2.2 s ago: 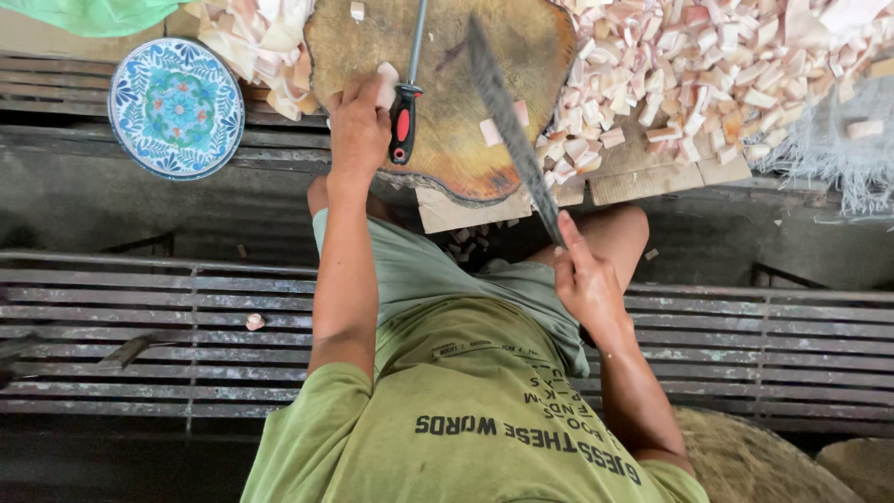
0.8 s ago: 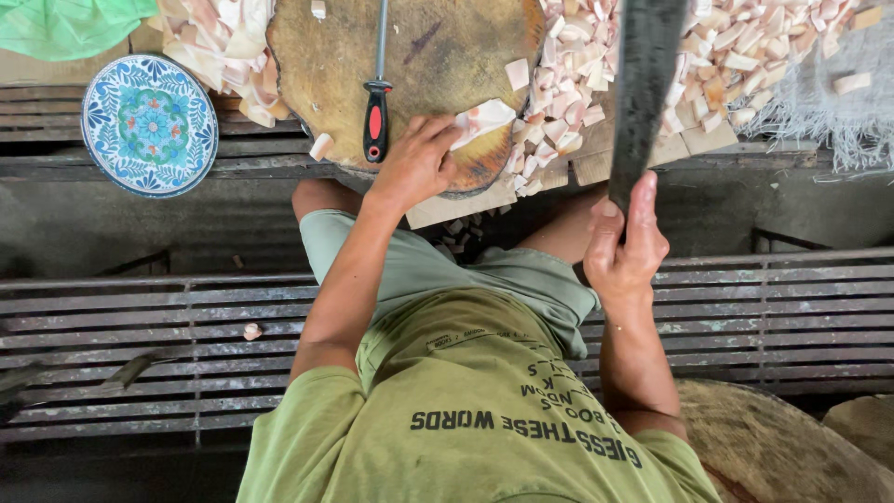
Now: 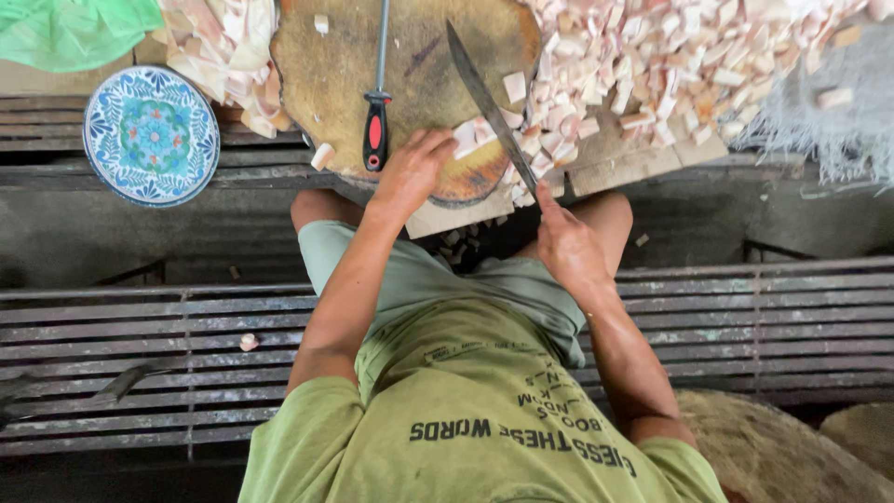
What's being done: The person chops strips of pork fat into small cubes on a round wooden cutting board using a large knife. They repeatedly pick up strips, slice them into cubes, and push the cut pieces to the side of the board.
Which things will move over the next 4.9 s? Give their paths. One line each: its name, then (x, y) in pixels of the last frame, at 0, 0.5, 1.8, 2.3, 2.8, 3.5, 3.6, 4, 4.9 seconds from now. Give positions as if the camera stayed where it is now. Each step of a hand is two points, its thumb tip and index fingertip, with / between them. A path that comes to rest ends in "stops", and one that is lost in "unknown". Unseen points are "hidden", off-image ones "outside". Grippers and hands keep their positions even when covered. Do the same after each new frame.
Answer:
large knife with wooden handle: (508, 142) (501, 145) (567, 107) (487, 96) (498, 100) (573, 105) (621, 96) (547, 113) (508, 127)
long white pork fat strip: hidden hidden hidden hidden (210, 33) (469, 117) (471, 116) (467, 122) (468, 126)
left hand: (437, 166)/(453, 141) (444, 155)/(452, 144) (324, 130)/(319, 112) (280, 65)/(237, 33) (235, 35)/(238, 37) (442, 146)/(449, 111) (442, 148)/(447, 113) (447, 142)/(453, 114) (438, 153)/(438, 128)
right hand: (546, 225)/(544, 180) (541, 230)/(537, 186) (573, 185)/(588, 145) (511, 156)/(514, 119) (516, 162)/(520, 121) (580, 203)/(590, 160) (595, 195)/(622, 158) (569, 202)/(577, 159) (547, 210)/(543, 167)

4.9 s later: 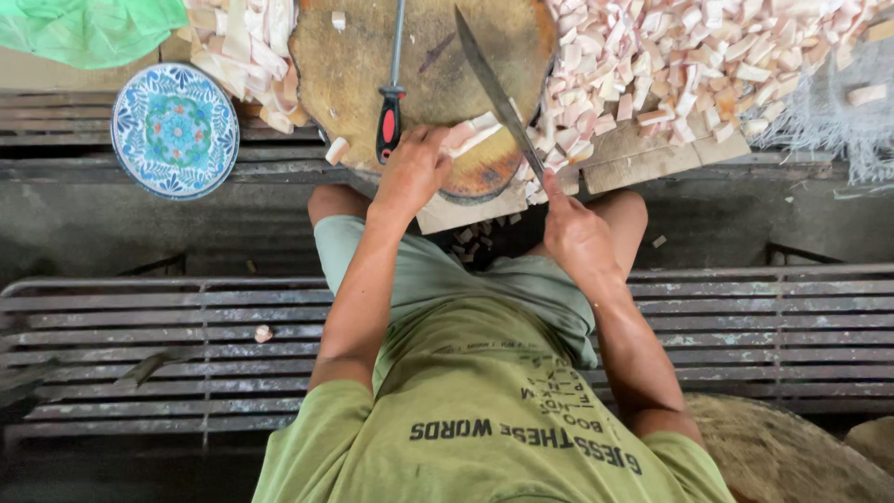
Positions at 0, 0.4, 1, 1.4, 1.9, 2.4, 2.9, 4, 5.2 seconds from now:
large knife with wooden handle: (517, 131) (514, 122) (506, 137) (547, 117) (535, 130) (489, 177) (536, 120) (562, 126) (583, 119)
yellowish pork fat strip: hidden hidden hidden hidden hidden hidden (291, 106) (486, 128) (483, 137)
left hand: (447, 157)/(446, 132) (458, 154)/(456, 130) (459, 156)/(462, 142) (462, 155)/(462, 144) (463, 158)/(459, 140) (396, 142)/(394, 129) (296, 113)/(296, 117) (466, 136)/(470, 127) (459, 142)/(458, 136)
right hand: (556, 214)/(551, 171) (548, 214)/(547, 171) (546, 222)/(538, 178) (560, 218)/(576, 182) (551, 226)/(563, 185) (546, 257)/(540, 218) (567, 198)/(567, 159) (580, 215)/(590, 173) (586, 216)/(605, 180)

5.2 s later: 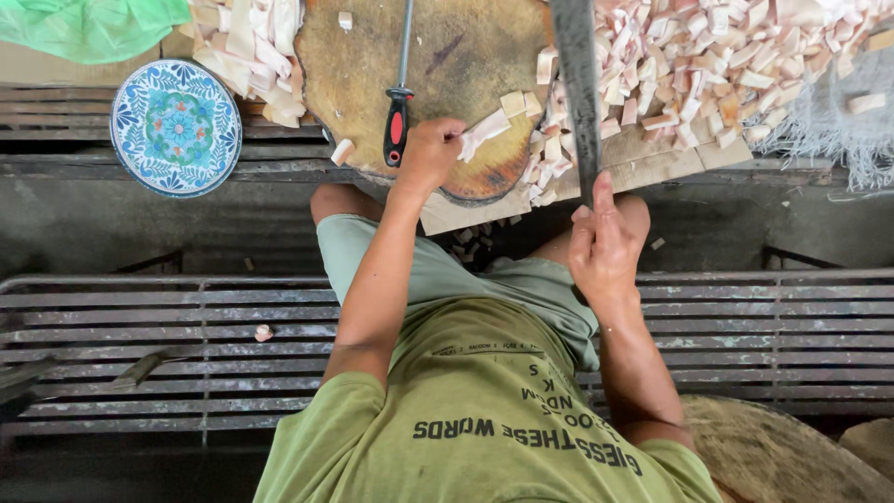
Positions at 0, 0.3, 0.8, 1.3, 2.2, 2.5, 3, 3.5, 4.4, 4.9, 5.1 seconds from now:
large knife with wooden handle: (584, 117) (511, 142) (500, 157) (501, 170) (521, 55) (497, 62) (494, 55) (507, 61) (537, 108) (582, 110) (687, 97)
handful of pork fat strips: hidden hidden hidden hidden (273, 13) outside outside (374, 30) (353, 45) stops
wide pink pork fat strip: hidden hidden hidden hidden hidden hidden hidden hidden (400, 31) (498, 131) (498, 132)
left hand: (458, 138)/(457, 133) (460, 139)/(462, 128) (459, 134)/(455, 128) (407, 116)/(403, 113) (297, 41)/(241, 11) (304, 16)/outside outside (363, 61)/(333, 9) (398, 31)/(403, 16) (471, 160)/(467, 119) (471, 167)/(468, 130)
right hand: (586, 215)/(605, 179) (547, 227)/(544, 185) (541, 239)/(535, 195) (555, 244)/(550, 204) (525, 122)/(528, 98) (498, 125)/(498, 115) (490, 115)/(491, 104) (500, 122)/(502, 108) (536, 168)/(552, 130) (583, 195)/(608, 154) (630, 202)/(679, 169)

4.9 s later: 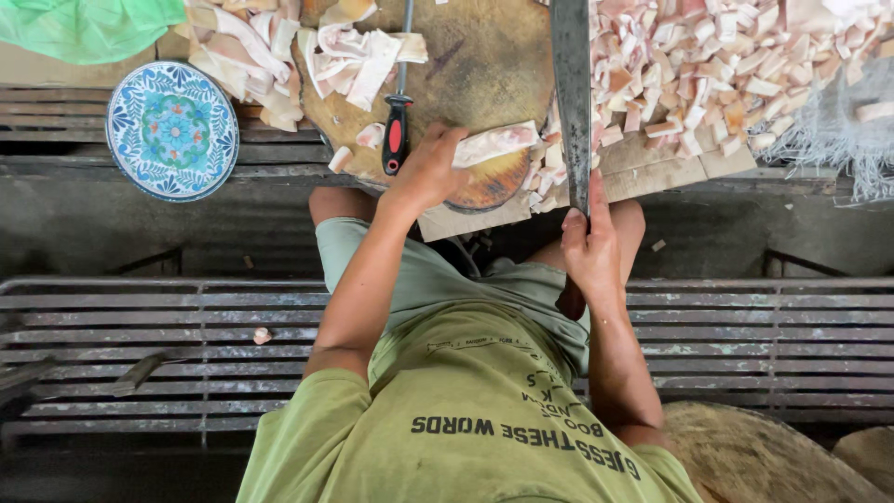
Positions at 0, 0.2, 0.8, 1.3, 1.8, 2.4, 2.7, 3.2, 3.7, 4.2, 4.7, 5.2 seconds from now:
large knife with wooden handle: (576, 126) (678, 117) (644, 120) (632, 115) (607, 113) (521, 142) (604, 116) (589, 126) (532, 139) (562, 123) (574, 133) (628, 114)
wide pink pork fat strip: (492, 144) (491, 146) (501, 141) (507, 140) (509, 133) (491, 139) (496, 135) (491, 134) (484, 138) hidden hidden hidden
flat white pork fat strip: (373, 70) (373, 70) (373, 70) (373, 70) (373, 70) (373, 70) (373, 70) (373, 70) (373, 70) (386, 56) (476, 63) (494, 140)
left hand: (465, 173)/(461, 132) (464, 180)/(462, 143) (478, 162)/(477, 135) (484, 160)/(484, 136) (494, 152)/(493, 126) (473, 159)/(470, 137) (481, 150)/(478, 131) (484, 152)/(474, 132) (411, 102)/(397, 76) (381, 92)/(370, 46) (454, 86)/(450, 56) (477, 163)/(478, 133)
right hand: (576, 211)/(600, 171) (621, 220)/(670, 189) (609, 219)/(650, 190) (610, 221)/(640, 186) (596, 220)/(620, 187) (555, 227)/(553, 180) (599, 220)/(618, 175) (587, 223)/(607, 184) (562, 238)/(568, 195) (580, 212)/(588, 173) (581, 216)/(595, 173) (613, 227)/(643, 189)

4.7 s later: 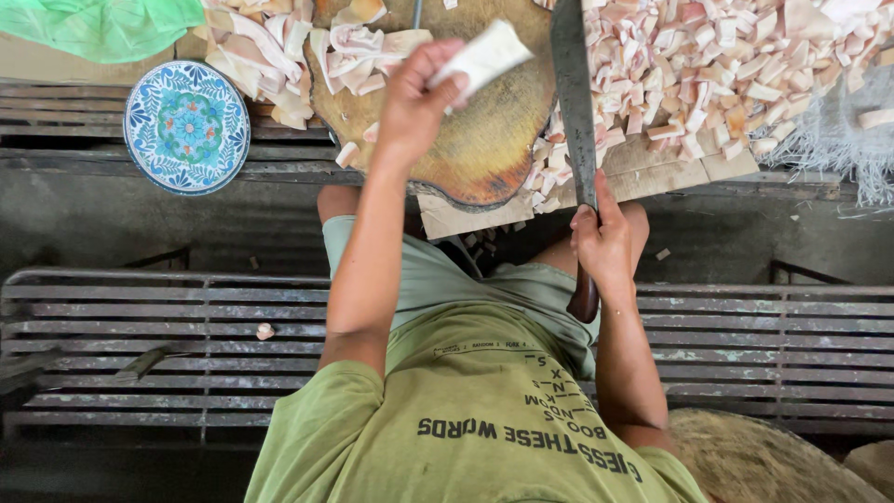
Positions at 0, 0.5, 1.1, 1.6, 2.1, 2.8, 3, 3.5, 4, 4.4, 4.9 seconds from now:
large knife with wooden handle: (578, 131) (633, 112) (614, 118) (603, 117) (578, 129) (524, 167) (567, 135) (565, 135) (575, 132) (665, 112) (615, 118)
flat white pork fat strip: (482, 60) (498, 137) (511, 134) (504, 140) (497, 143) hidden hidden hidden hidden hidden hidden
narrow pale pork fat strip: (407, 45) (407, 45) (407, 45) (407, 45) (407, 45) (407, 45) (405, 41) (408, 31) (514, 94) (508, 130) (497, 139)
left hand: (459, 83)/(456, 53) (481, 161)/(483, 131) (498, 147)/(497, 118) (492, 151)/(489, 129) (472, 142)/(467, 119) (383, 63)/(376, 25) (372, 44)/(370, 28) (394, 30)/(386, 18) (506, 114)/(486, 65) (492, 152)/(483, 132) (480, 173)/(469, 131)
right hand: (585, 214)/(600, 172) (617, 225)/(647, 187) (602, 226)/(629, 190) (593, 224)/(620, 189) (579, 234)/(600, 196) (568, 248)/(568, 206) (589, 221)/(597, 180) (583, 213)/(593, 172) (582, 210)/(594, 166) (635, 224)/(672, 187) (607, 221)/(636, 182)

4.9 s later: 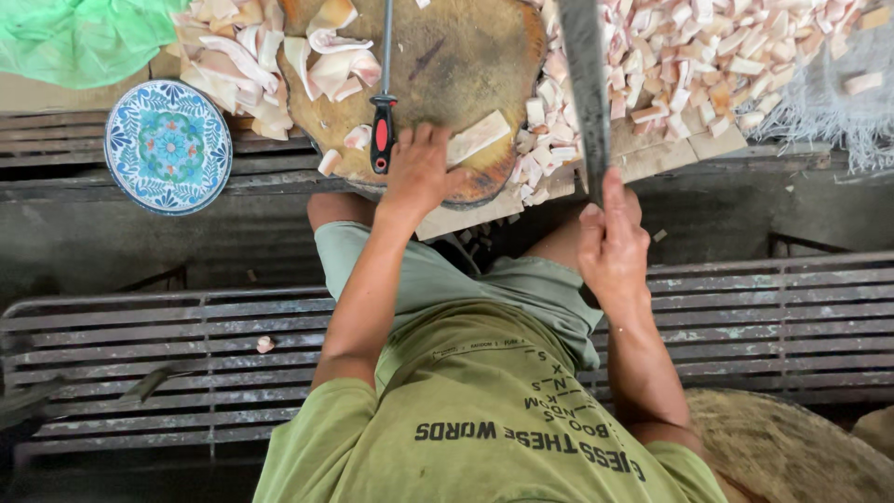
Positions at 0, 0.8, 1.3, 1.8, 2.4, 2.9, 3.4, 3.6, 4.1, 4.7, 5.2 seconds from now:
large knife with wooden handle: (591, 109) (521, 127) (523, 130) (526, 129) (528, 131) (540, 108) (543, 114) (540, 110) (545, 110) (540, 109) (536, 105)
pork fat strip with tan skin: (332, 15) (332, 15) (332, 15) (332, 15) (332, 15) (332, 15) (332, 15) (324, 9) (316, 18) outside (469, 103)
left hand: (461, 173)/(447, 132) (454, 157)/(451, 143) (464, 152)/(458, 140) (474, 146)/(467, 131) (413, 131)/(407, 113) (331, 78)/(328, 33) (337, 32)/(329, 28) (336, 54)/(333, 40) (319, 60)/(329, 46) (287, 12)/(272, 9) (453, 142)/(461, 102)
right hand: (591, 213)/(616, 172) (555, 212)/(555, 167) (558, 216)/(555, 171) (558, 217)/(561, 171) (558, 226)/(567, 181) (568, 192)/(571, 149) (562, 184)/(571, 144) stops

